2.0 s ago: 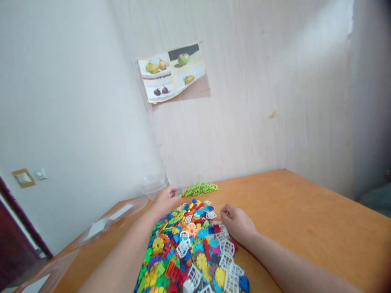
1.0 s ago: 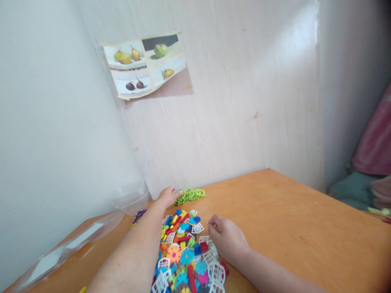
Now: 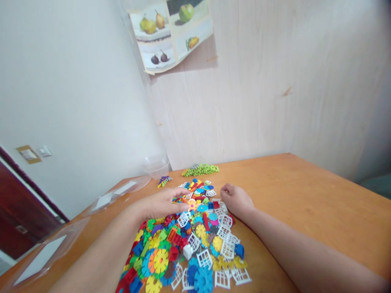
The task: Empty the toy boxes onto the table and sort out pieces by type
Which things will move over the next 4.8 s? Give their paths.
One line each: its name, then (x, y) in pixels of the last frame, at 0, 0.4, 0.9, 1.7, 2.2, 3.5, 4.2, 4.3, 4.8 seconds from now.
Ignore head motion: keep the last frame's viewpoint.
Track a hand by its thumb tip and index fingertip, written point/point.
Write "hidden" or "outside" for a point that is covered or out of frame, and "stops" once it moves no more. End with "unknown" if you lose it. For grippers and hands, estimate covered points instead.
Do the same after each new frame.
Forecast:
left hand: (188, 208)/(192, 194) (184, 225)/(189, 203) (185, 194)/(185, 199) (180, 217)/(188, 209) (180, 197)/(185, 198) (184, 207)/(181, 207) (128, 201)/(129, 202) (129, 205)/(130, 206) (129, 205)/(130, 205)

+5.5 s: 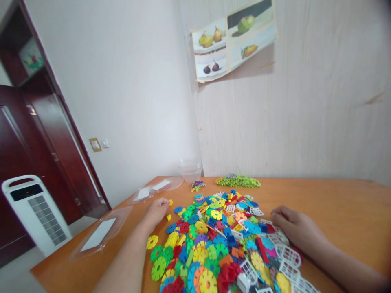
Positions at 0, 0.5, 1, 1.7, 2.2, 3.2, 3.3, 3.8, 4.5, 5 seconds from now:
small yellow brick: (169, 217) (168, 208) stops
small white brick: hidden hidden hidden hidden hidden (202, 211) (201, 208) (179, 192) (165, 203) (166, 203)
left hand: (169, 204)/(170, 207) (168, 208)/(168, 207) (166, 207)/(167, 207) (162, 205)/(163, 200) (183, 209)/(185, 209) (201, 213)/(199, 214) (200, 208)/(199, 211) (180, 193)/(178, 195) (165, 204)/(163, 207) (170, 196)/(171, 197)

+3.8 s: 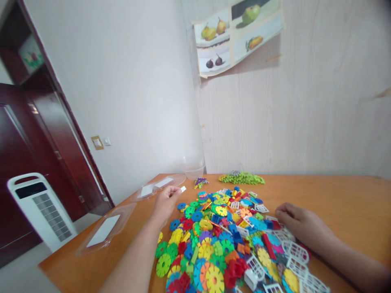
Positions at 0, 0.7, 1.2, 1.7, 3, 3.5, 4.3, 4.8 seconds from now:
small white brick: (183, 189) (168, 200) (170, 199) stops
left hand: (183, 190)/(181, 191) (168, 200)/(166, 203) (174, 193)/(174, 194) (215, 215)/(219, 215) (167, 201)/(168, 202) (164, 204)/(164, 206) (171, 197)/(171, 196) (219, 224)/(231, 218)

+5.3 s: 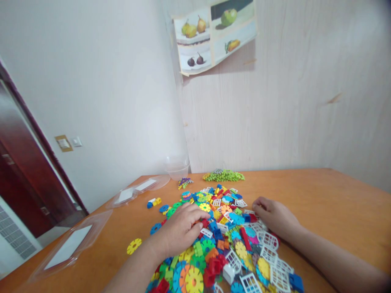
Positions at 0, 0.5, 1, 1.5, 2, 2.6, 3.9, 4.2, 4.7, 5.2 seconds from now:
small red brick: hidden (203, 223) (184, 199) (165, 203) (152, 205) hidden hidden hidden hidden hidden
left hand: (202, 224)/(212, 221) (203, 225)/(205, 225) (183, 199)/(185, 198) (147, 208)/(148, 209) (149, 206)/(153, 203) (179, 203)/(182, 200) (154, 206)/(155, 205) (154, 207)/(154, 206) (159, 207)/(159, 206) (182, 208)/(184, 207)

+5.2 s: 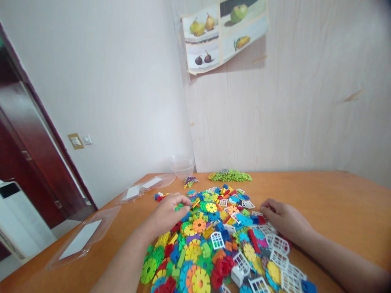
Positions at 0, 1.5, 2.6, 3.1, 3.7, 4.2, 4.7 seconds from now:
small blue brick: hidden (163, 192) hidden hidden hidden (156, 200) (156, 200)
left hand: (188, 207)/(191, 206) (166, 194)/(165, 191) (161, 204)/(163, 203) unknown

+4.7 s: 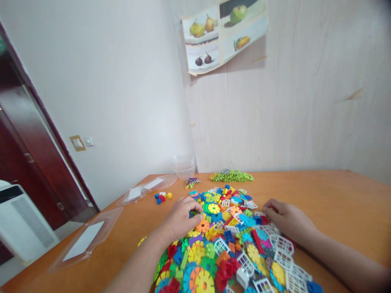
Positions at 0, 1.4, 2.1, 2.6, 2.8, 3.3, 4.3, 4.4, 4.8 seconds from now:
small yellow brick: hidden hidden hidden hidden hidden (185, 200) (154, 204) stops
left hand: (200, 216)/(203, 215) (154, 203)/(154, 201) (165, 196)/(166, 195) (199, 216)/(208, 215) (199, 217)/(204, 217) (184, 199)/(183, 197) (152, 204)/(151, 202) (152, 203)/(152, 201) (177, 197)/(178, 197)

